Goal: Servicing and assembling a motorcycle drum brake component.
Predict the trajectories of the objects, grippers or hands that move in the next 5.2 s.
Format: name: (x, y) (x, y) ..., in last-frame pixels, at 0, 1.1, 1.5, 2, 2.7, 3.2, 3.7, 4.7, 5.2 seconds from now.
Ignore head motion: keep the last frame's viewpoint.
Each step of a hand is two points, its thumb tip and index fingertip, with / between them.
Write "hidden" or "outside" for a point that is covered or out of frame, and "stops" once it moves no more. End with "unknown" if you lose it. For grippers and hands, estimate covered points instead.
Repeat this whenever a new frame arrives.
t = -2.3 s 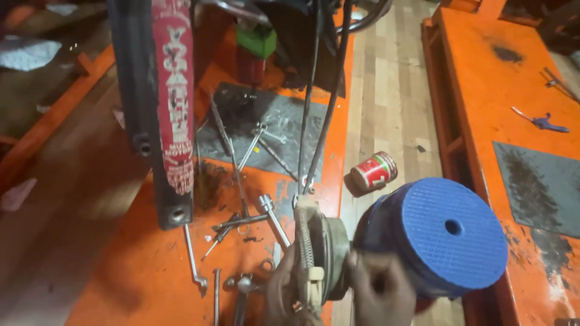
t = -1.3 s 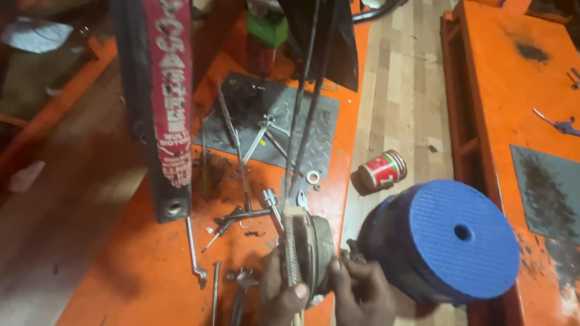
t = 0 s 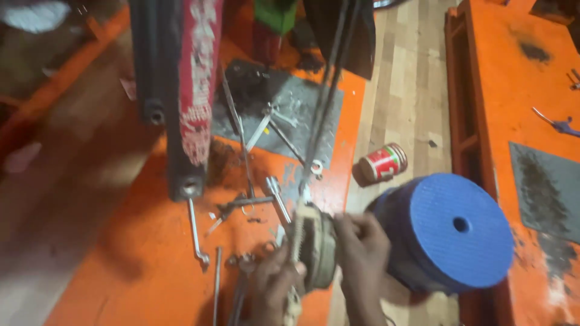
drum brake plate with shoes and cables: (314, 250) (312, 251) (302, 240) (305, 239) (302, 248) (306, 253) (308, 254) (318, 252) (318, 250)
small piece of sandpaper: (337, 217) hidden hidden (324, 203) (327, 224) (322, 212) (327, 218) (338, 215) (331, 279)
left hand: (298, 278)/(296, 253) (293, 254)/(295, 222) (292, 259)/(288, 234) (298, 266)/(304, 233) (290, 277)/(296, 240) (292, 278)/(307, 239) (293, 281)/(308, 241) (305, 281)/(312, 240) (303, 263)/(311, 232)
right hand: (340, 230)/(342, 238) (326, 233)/(334, 237) (325, 228)/(329, 236) (332, 217)/(334, 222) (328, 224)/(330, 233) (326, 228)/(330, 236) (328, 221)/(333, 233) (344, 226)/(346, 235) (338, 280)/(343, 287)

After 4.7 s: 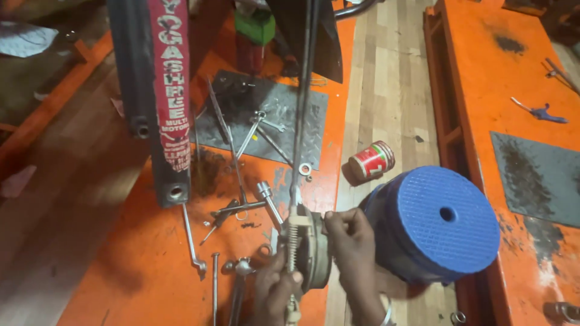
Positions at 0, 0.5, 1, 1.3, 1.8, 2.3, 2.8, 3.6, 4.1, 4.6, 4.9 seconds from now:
drum brake plate with shoes and cables: (307, 251) (307, 249) (365, 239) (363, 236) (376, 243) (362, 253) (360, 243) (373, 240) (378, 238) (366, 245) (368, 254)
small piece of sandpaper: (326, 216) (325, 277) (376, 274) (421, 270) (401, 273) (390, 225) (418, 238) (409, 251) (409, 247) (403, 237) (405, 248)
left hand: (296, 279)/(302, 241) (293, 262)/(301, 234) (348, 297)/(361, 212) (347, 265)/(367, 211) (373, 265)/(376, 212) (354, 263)/(357, 218) (328, 216)/(347, 225) (358, 216)/(363, 218) (368, 233)/(371, 208) (353, 241)/(357, 218) (358, 252)/(358, 220)
right hand: (332, 225)/(336, 234) (331, 278)/(336, 284) (427, 303)/(406, 307) (421, 276)/(417, 271) (408, 262)/(412, 256) (398, 252)/(403, 245) (407, 231)/(425, 236) (412, 262)/(409, 252) (409, 247)/(411, 245) (401, 254)/(401, 251) (402, 263)/(402, 260)

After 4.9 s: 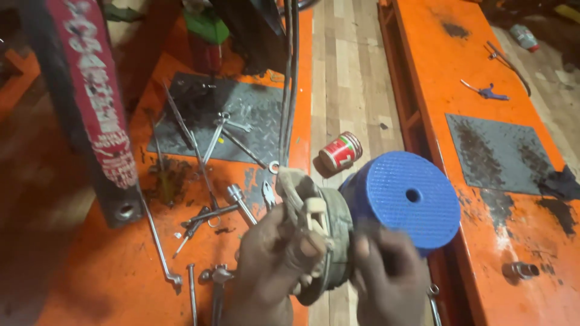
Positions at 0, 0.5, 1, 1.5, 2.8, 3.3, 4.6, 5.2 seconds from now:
drum brake plate with shoes and cables: (324, 241) (324, 239) (327, 240) (319, 237) (310, 238) (298, 232) (281, 236) (271, 229)
small piece of sandpaper: (364, 230) (356, 207) (362, 215) (359, 255) (332, 206) (322, 241) (294, 204) (288, 197)
left hand: (311, 241)/(316, 210) (316, 245)/(326, 216) (323, 252)/(333, 212) (319, 252)/(316, 212) (302, 235)/(301, 211) (296, 250)/(290, 213) (273, 256)/(273, 220) (268, 268)/(266, 211)
right hand: (363, 245)/(363, 242) (356, 235)/(359, 228) (355, 231)/(358, 225) (351, 243)/(351, 234) (335, 232)/(340, 231) (317, 231)/(325, 229) (303, 223)/(307, 217) (295, 214)/(299, 220)

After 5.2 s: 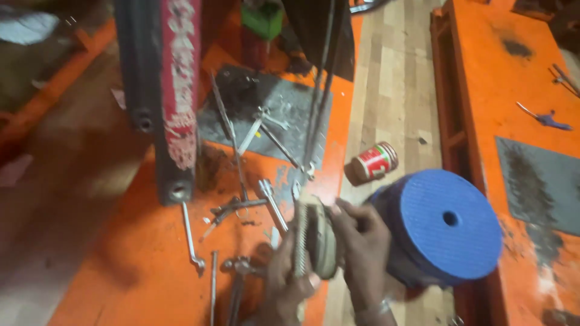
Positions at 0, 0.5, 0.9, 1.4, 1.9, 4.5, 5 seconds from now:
drum brake plate with shoes and cables: (317, 241) (311, 242) (303, 237) (305, 245) (303, 241) (299, 224) (323, 216)
small piece of sandpaper: (332, 208) (337, 238) (325, 208) (326, 223) (331, 222) (347, 221) (338, 225)
left hand: (314, 282)/(312, 220) (307, 283)/(309, 218) (304, 283)/(298, 222) (304, 285)/(300, 224) (304, 283)/(297, 222) (308, 245)/(315, 245) (315, 199)/(319, 213)
right hand: (338, 227)/(341, 233) (333, 230)/(336, 231) (328, 217)/(327, 218) (325, 221)/(327, 222) (333, 222)/(333, 222) (349, 235)/(353, 226) (341, 244)/(343, 223)

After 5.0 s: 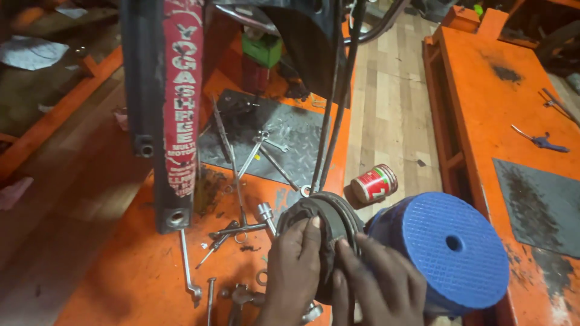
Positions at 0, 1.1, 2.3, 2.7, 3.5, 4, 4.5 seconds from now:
drum brake plate with shoes and cables: (324, 237) (317, 233) (284, 233) (263, 230) (268, 234) (268, 233) (265, 254)
left hand: (316, 220)/(320, 234) (305, 219)/(312, 222) (268, 198)/(288, 216) (254, 202)/(278, 222) (252, 201)/(270, 229) (257, 204)/(277, 226) (261, 225)/(275, 238)
right hand: (342, 267)/(344, 244) (334, 255)/(334, 223) (266, 242)/(276, 220) (210, 228)/(251, 190) (213, 234)/(250, 184) (234, 242)/(253, 203) (250, 206)/(270, 184)

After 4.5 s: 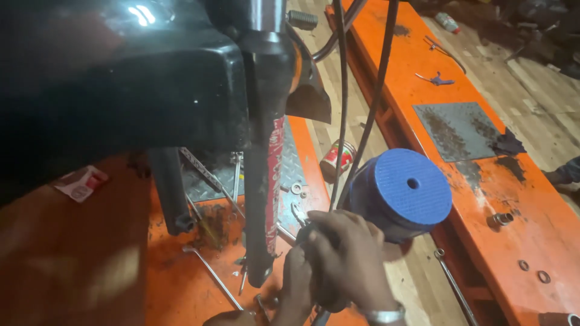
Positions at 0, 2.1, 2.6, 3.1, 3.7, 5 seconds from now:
drum brake plate with shoes and cables: (319, 258) hidden hidden (301, 258) (313, 265) (320, 274)

